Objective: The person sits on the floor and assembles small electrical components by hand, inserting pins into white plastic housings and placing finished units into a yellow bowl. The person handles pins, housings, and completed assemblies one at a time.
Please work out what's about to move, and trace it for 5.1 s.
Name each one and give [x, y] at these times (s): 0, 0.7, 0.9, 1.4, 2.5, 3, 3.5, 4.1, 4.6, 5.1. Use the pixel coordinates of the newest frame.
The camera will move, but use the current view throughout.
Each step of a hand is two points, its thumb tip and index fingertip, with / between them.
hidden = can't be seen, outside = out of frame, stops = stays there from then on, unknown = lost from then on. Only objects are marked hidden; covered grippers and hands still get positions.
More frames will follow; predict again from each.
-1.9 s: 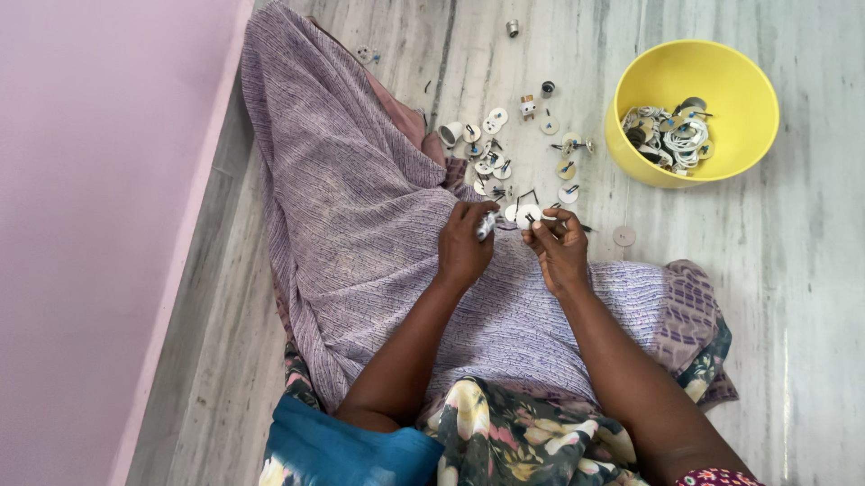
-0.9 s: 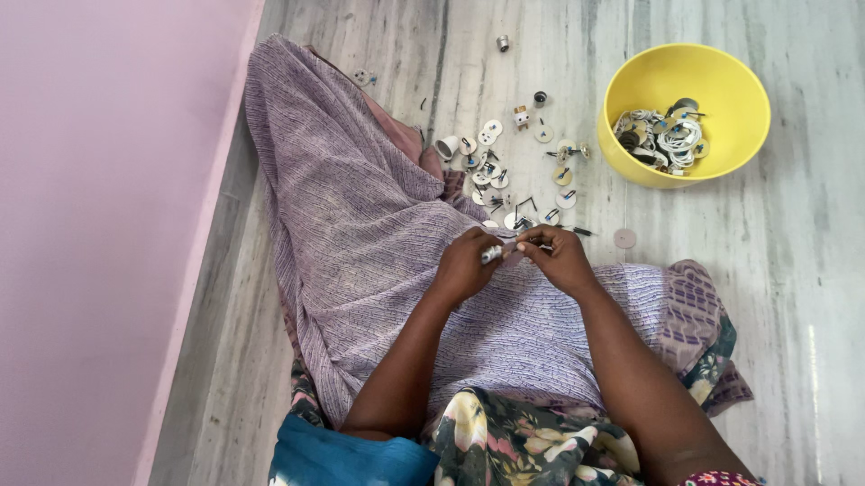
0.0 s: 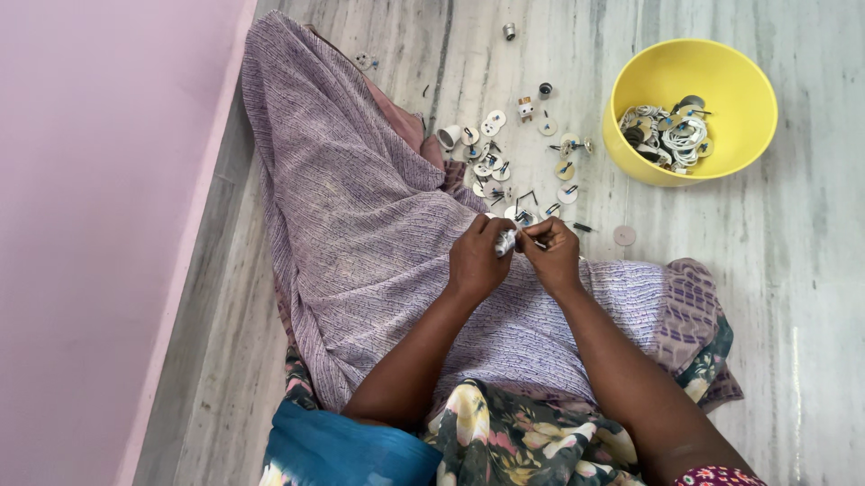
small screwdriver with a clear white handle: [504, 243] [496, 238] [502, 241] [505, 242] [499, 241] [505, 244] [502, 239] [488, 235] [492, 238] [498, 241]
left hand: [509, 246]/[507, 227] [502, 246]/[507, 223] [505, 249]/[508, 225] [509, 249]/[510, 227] [501, 250]/[504, 228] [504, 251]/[512, 231] [502, 246]/[507, 225] [489, 242]/[492, 220] [490, 247]/[496, 222] [498, 249]/[502, 224]

